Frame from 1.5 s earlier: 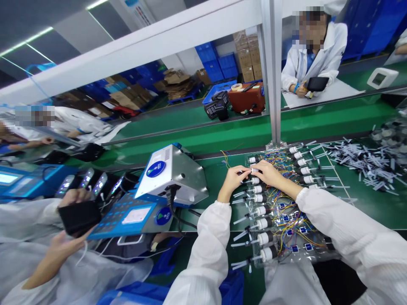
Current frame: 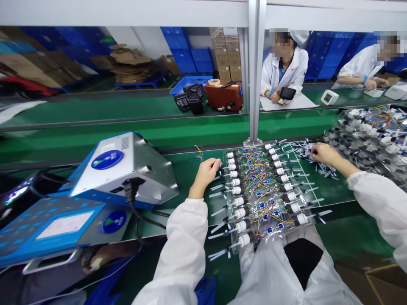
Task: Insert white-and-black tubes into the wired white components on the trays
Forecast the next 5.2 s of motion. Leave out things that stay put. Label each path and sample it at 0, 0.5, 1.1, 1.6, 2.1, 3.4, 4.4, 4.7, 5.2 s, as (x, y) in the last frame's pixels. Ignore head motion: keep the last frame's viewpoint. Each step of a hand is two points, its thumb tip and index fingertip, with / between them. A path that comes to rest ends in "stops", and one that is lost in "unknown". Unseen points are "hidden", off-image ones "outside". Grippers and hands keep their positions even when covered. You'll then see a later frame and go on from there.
white-and-black tube: (311, 152) (298, 132) (217, 159) (220, 159) stops
left hand: (220, 160)/(222, 166) (213, 156)/(217, 157) (214, 159)/(219, 153) (220, 159)/(221, 158) (225, 152)/(226, 151) (225, 154)/(226, 154) stops
right hand: (314, 154)/(313, 152) (300, 131)/(299, 132) (220, 160)/(214, 157) (232, 160)/(228, 162) (232, 159)/(227, 158) (229, 156)/(228, 151) (229, 157)/(226, 154) stops

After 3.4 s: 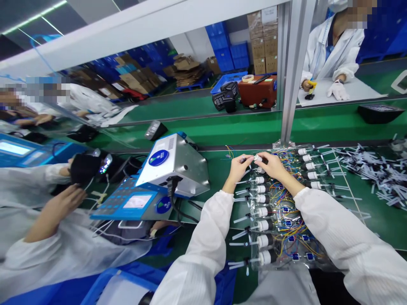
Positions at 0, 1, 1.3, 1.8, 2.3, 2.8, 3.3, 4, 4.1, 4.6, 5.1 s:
right hand: (256, 161)/(255, 156) (256, 162)/(254, 159) (256, 163)/(253, 159) (256, 163)/(253, 158) (255, 164)/(252, 159) (255, 165)/(252, 160) (256, 164)/(252, 160) (256, 164)/(253, 160) stops

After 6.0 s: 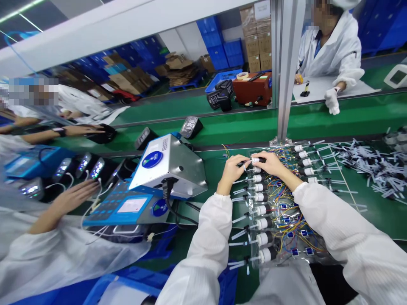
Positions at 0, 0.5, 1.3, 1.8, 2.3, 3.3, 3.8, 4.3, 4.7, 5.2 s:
wired white cylindrical component: (255, 156) (255, 156) (255, 156) (255, 156) (255, 156) (254, 153) (255, 148) stops
white-and-black tube: hidden hidden hidden (330, 168) (319, 138) (243, 155) (243, 154) (243, 149) stops
left hand: (250, 162)/(251, 161) (250, 161)/(250, 161) (250, 163)/(250, 160) (239, 154)/(241, 151) (243, 154)/(242, 146) (248, 155)/(249, 153) (249, 153)/(249, 152) (250, 145)/(248, 145) (251, 147)/(249, 147) (252, 148)/(250, 148)
right hand: (254, 163)/(250, 158) (253, 163)/(251, 158) (267, 137)/(265, 132) (332, 172)/(337, 176) (323, 144)/(326, 143) (259, 155)/(253, 155) (257, 150)/(254, 147) (257, 148)/(256, 144) (255, 150)/(253, 146) (255, 152)/(252, 147)

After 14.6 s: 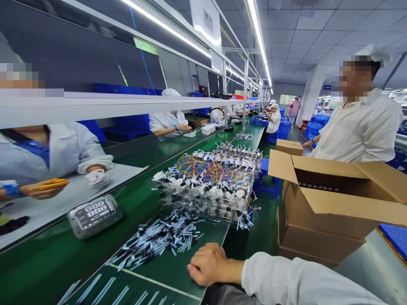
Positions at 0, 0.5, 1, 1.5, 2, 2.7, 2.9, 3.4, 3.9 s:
right hand: (187, 272)/(199, 270) (191, 267)/(197, 269) (223, 223)/(217, 209) outside outside (241, 252)/(245, 250) (238, 247)/(241, 244) (230, 236)/(236, 227) unknown

